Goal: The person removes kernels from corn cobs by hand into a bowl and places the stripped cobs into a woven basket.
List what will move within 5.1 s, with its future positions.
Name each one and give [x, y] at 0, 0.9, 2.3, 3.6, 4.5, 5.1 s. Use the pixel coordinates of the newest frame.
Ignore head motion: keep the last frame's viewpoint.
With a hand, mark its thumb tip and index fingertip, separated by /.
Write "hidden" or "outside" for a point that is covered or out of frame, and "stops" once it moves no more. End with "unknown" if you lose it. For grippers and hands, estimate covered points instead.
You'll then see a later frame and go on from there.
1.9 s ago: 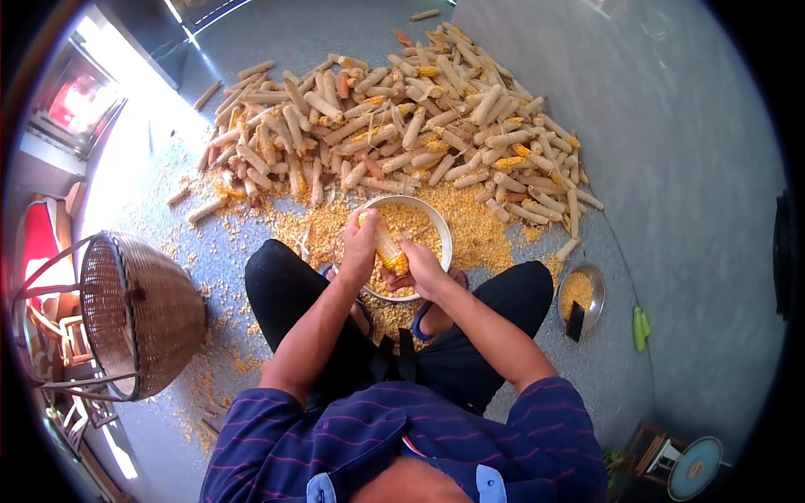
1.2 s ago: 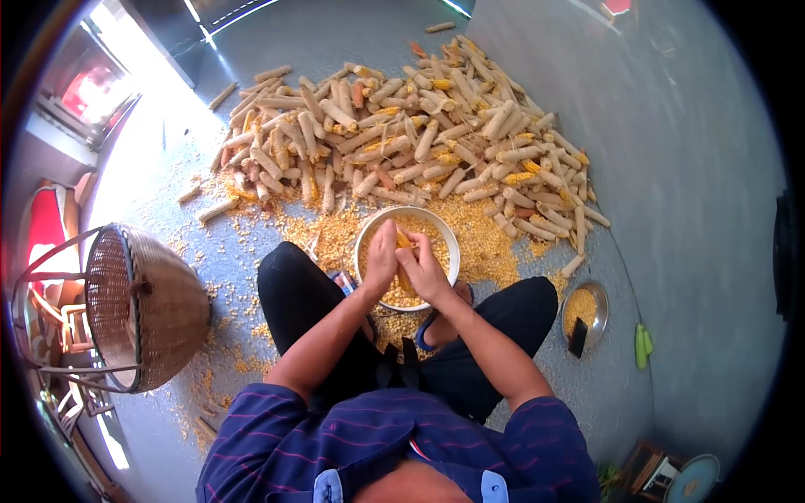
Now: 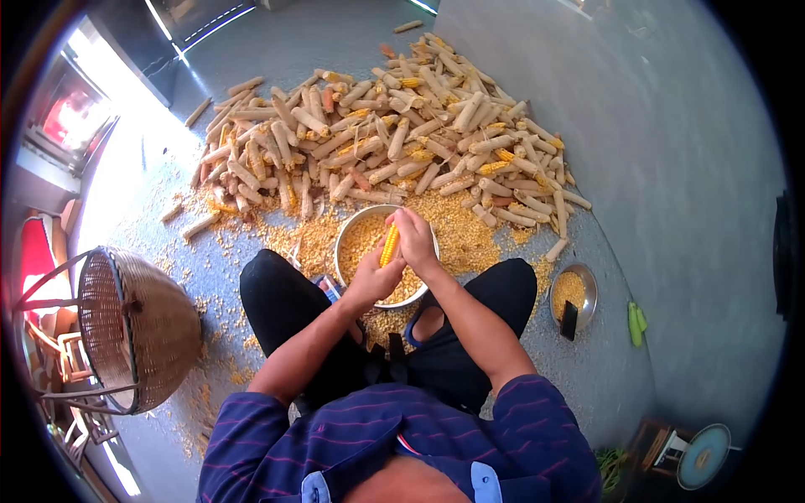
partly shelled corn cob: [390, 244] [394, 260] [387, 248] stops
left hand: [403, 259]/[400, 257] [404, 270]/[401, 277] [396, 265]/[396, 266] [399, 276]/[394, 273] [399, 265]/[388, 264] [393, 263]/[379, 259]
right hand: [398, 213]/[390, 222] [404, 215]/[403, 230] [407, 228]/[396, 216] [403, 231]/[391, 232] [387, 232]/[388, 230] [393, 227]/[395, 229]

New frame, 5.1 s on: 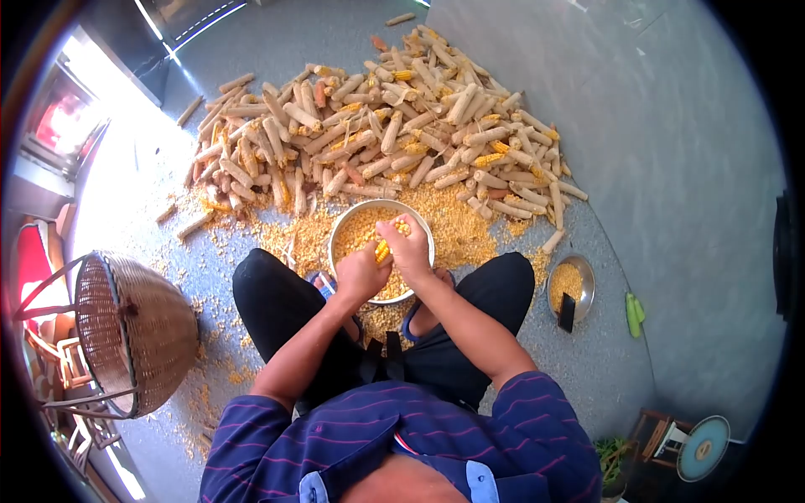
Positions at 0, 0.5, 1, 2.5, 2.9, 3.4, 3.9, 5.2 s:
left hand: [388, 259]/[374, 254] [392, 257]/[378, 251] [383, 255]/[371, 246] [364, 229]/[386, 254] [372, 229]/[390, 261] [382, 234]/[390, 245] [375, 235]/[388, 252] [393, 263]/[381, 246]
right hand: [387, 222]/[389, 224] [393, 213]/[388, 216] [381, 221]/[379, 223] [383, 218]/[383, 205] [395, 218]/[381, 216] [389, 214]/[394, 203] [400, 219]/[399, 199] [396, 220]/[392, 218]

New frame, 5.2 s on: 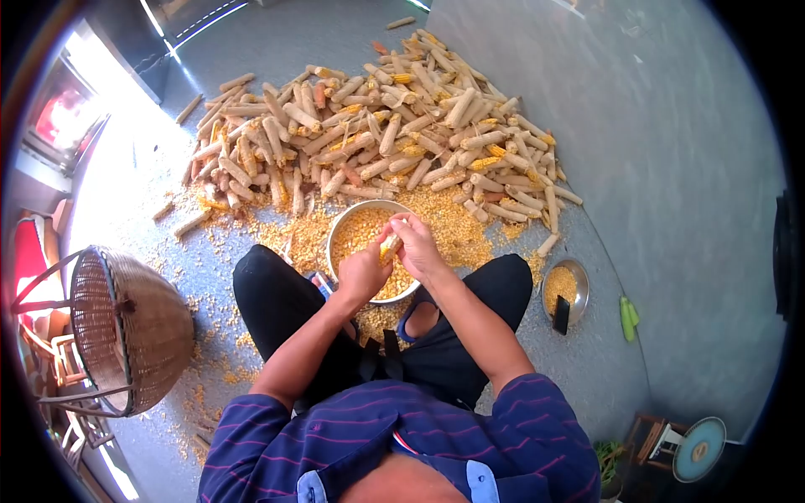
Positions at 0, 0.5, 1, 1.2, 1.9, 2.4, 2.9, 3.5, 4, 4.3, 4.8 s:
partly shelled corn cob: [389, 246] [389, 241] [397, 247] [399, 245] [404, 238] [382, 219] [387, 238] stops
left hand: [391, 263]/[379, 246] [389, 263]/[376, 257] [404, 256]/[395, 258] [399, 250]/[397, 273] [393, 245]/[398, 268] [371, 223]/[364, 213] [379, 223]/[382, 209] [374, 227]/[376, 216] [370, 219]/[382, 232] [369, 223]/[378, 230] [371, 222]/[378, 227]
right hand: [395, 220]/[391, 218] [374, 242]/[390, 221] [403, 213]/[402, 217] [403, 214]/[404, 216] [412, 201]/[413, 204] [414, 213]/[407, 207] [380, 256]/[380, 252] [376, 254]/[388, 241] [378, 254]/[384, 242] [376, 255]/[382, 245] [378, 254]/[390, 236]

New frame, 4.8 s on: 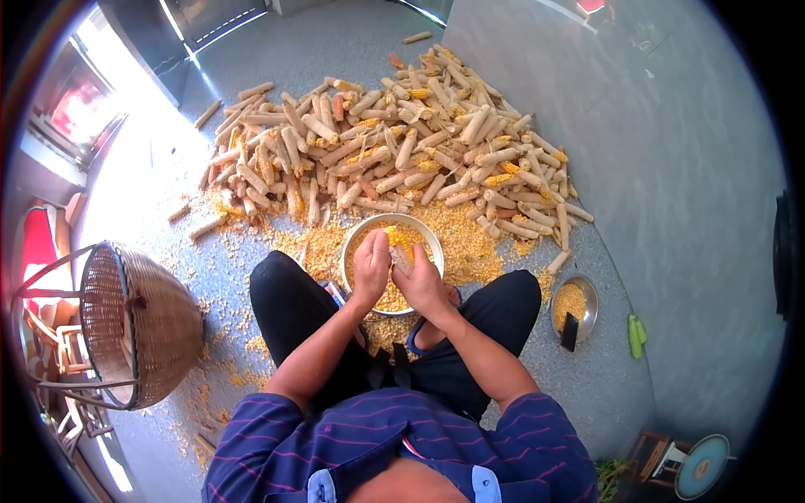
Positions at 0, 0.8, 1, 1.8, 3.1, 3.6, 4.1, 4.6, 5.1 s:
left hand: [386, 234]/[393, 239] [379, 231]/[390, 235] [383, 231]/[396, 237] [377, 228]/[390, 241] [377, 231]/[388, 233] [364, 221]/[385, 230] [377, 228]/[391, 238] [379, 232]/[384, 239] [391, 234]/[390, 239]
right hand: [392, 265]/[404, 248] [397, 268]/[408, 250] [393, 267]/[401, 253] [395, 271]/[402, 251] [392, 262]/[402, 246] [388, 263]/[396, 239] [392, 254]/[391, 257] [406, 247]/[400, 259] [405, 251]/[396, 251]

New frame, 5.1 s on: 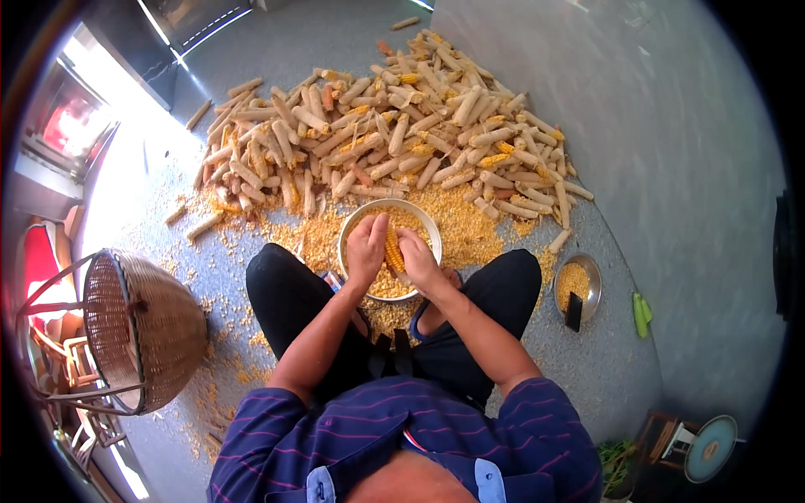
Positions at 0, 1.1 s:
right hand: [400, 236]/[391, 236] [381, 254]/[379, 249]

